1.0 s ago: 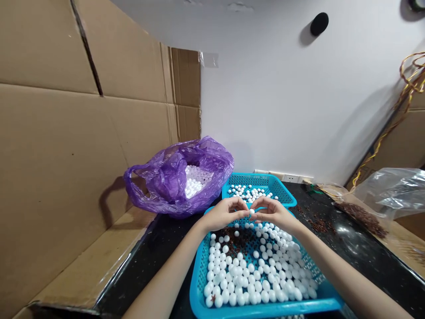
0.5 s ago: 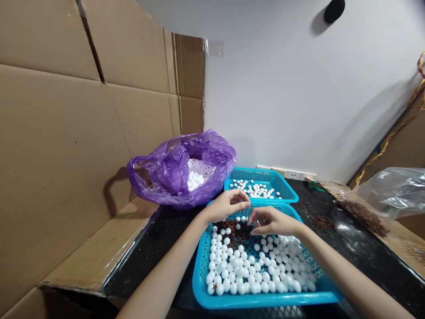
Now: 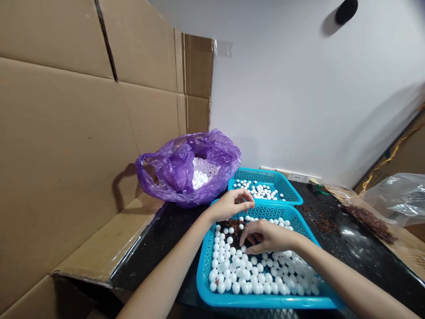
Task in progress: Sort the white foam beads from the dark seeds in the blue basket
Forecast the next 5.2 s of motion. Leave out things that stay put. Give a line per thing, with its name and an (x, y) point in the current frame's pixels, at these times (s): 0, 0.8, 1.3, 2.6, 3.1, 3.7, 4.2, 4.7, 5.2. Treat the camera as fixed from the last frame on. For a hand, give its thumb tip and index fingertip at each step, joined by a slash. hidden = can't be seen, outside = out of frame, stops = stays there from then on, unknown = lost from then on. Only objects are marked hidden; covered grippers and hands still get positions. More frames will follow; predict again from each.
left hand: (256, 205)/(254, 205) (253, 198)/(251, 198) (255, 199)/(253, 200) (256, 201)/(250, 197) (252, 192)/(246, 192) (256, 206)/(253, 206) (248, 231)/(249, 233) (241, 241)/(244, 242) (240, 242)/(243, 244)
right hand: (248, 257)/(241, 250) (257, 203)/(253, 203) (262, 198)/(258, 197) (259, 203)/(258, 201) (262, 195)/(259, 194) (258, 199)/(257, 205) (263, 241)/(256, 240) (257, 263)/(252, 254) (255, 253)/(252, 247)

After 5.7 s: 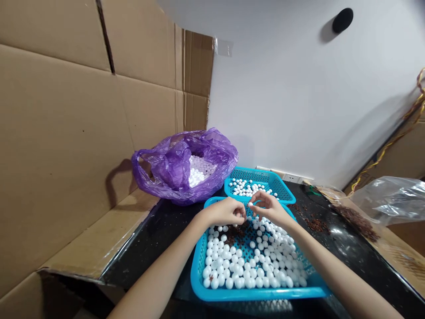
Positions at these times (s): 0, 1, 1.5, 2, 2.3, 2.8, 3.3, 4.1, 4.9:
white foam bead: (250, 205) (251, 197) (250, 198) (250, 200) (250, 200) (250, 201) (249, 201) (251, 202) (263, 190)
left hand: (242, 221)/(245, 224) (246, 195)/(246, 198) (247, 196)/(246, 199) (247, 198)/(246, 200) (247, 197)/(246, 200) (247, 198)/(246, 200) (248, 199)/(246, 201) (252, 202)/(246, 196) (250, 209)/(239, 214)
right hand: (249, 206)/(252, 205) (254, 198)/(250, 196) (253, 201)/(249, 197) (252, 202)/(249, 199) (252, 202)/(249, 199) (252, 202)/(249, 199) (252, 202)/(250, 200) (253, 204)/(250, 199) (262, 187)/(259, 185)

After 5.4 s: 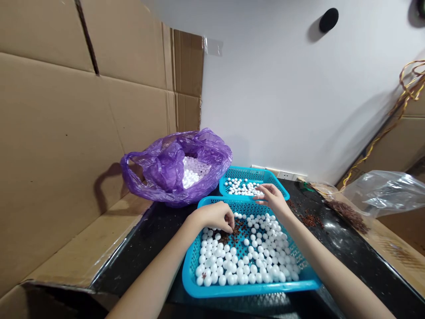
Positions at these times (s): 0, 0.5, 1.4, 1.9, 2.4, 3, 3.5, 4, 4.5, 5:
white foam bead: hidden hidden (238, 228) (243, 203) (243, 204) (248, 196) (244, 198) (242, 201) stops
left hand: (231, 232)/(233, 232) (230, 236)/(232, 235) (235, 225)/(236, 227) (235, 222)/(243, 223) (238, 227)/(243, 226) (242, 209)/(245, 209) (245, 209)/(236, 201) (245, 211)/(234, 205) stops
right hand: (258, 185)/(255, 184) (245, 245)/(240, 240) (239, 230)/(238, 226) (244, 204)/(245, 204) (244, 205)/(245, 204) (249, 197)/(247, 195) (247, 200)/(243, 197) (245, 202)/(240, 199) (245, 204)/(239, 202) (246, 205)/(240, 202)

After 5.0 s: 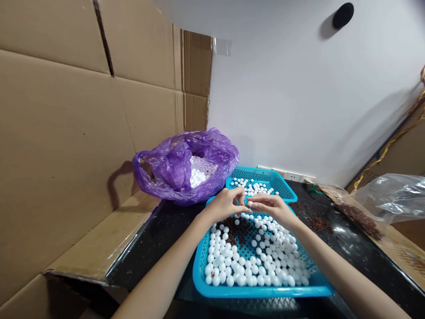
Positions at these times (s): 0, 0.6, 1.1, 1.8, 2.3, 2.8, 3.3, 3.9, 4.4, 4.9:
white foam bead: (250, 204) (249, 206) (249, 208) (255, 195) (254, 198) (254, 201) (255, 203) hidden hidden hidden
left hand: (253, 212)/(241, 205) (253, 213)/(256, 202) (254, 214)/(252, 207) (255, 220)/(253, 196) (249, 203)/(249, 205) (248, 203)/(248, 206) (248, 205)/(248, 208) (246, 207)/(246, 210) (236, 226)/(240, 229) (238, 224)/(241, 226)
right hand: (254, 205)/(248, 202) (253, 208)/(248, 203) (253, 210)/(247, 206) (257, 195)/(253, 196) (257, 198)/(253, 197) (256, 199)/(254, 202) (256, 198)/(254, 204) (267, 185)/(263, 184) (249, 228)/(253, 228) (257, 250)/(260, 244)

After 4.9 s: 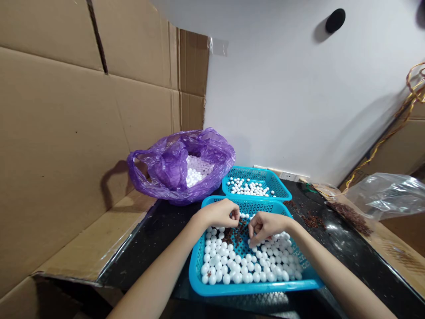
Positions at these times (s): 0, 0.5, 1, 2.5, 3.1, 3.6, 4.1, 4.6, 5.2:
white foam bead: (250, 242) (250, 242) (254, 246) (250, 200) stops
left hand: (234, 223)/(236, 226) (235, 222)/(238, 224) (236, 225)/(242, 224) (247, 207)/(243, 205) (248, 207)/(242, 206) (248, 207)/(237, 206) (248, 206)/(237, 205) (247, 205)/(244, 201) (246, 207)/(249, 199)
right hand: (252, 249)/(255, 243) (257, 255)/(258, 245) (256, 252)/(256, 244) (254, 201)/(251, 198) (252, 201)/(248, 201) (252, 203)/(249, 203) (251, 204)/(249, 205) (251, 204)/(248, 204) (251, 201)/(249, 198)

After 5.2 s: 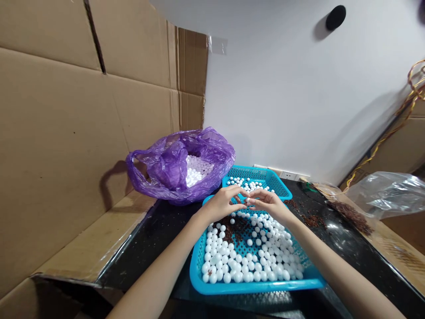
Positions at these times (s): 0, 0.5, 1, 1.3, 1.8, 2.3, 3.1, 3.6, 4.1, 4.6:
left hand: (246, 207)/(249, 199) (246, 205)/(249, 202) (246, 206)/(247, 204) (246, 203)/(248, 201) (246, 200)/(244, 201) (246, 202)/(245, 204) (241, 198)/(241, 197) (234, 221)/(237, 223) (230, 227)/(239, 227) (230, 233)/(238, 230)
right hand: (251, 201)/(249, 198) (251, 202)/(249, 202) (250, 203)/(247, 203) (250, 201)/(248, 200) (251, 199)/(249, 198) (251, 201)/(250, 202) (259, 190)/(255, 179) (250, 223)/(247, 223) (253, 250)/(249, 243) (253, 251)/(251, 245)

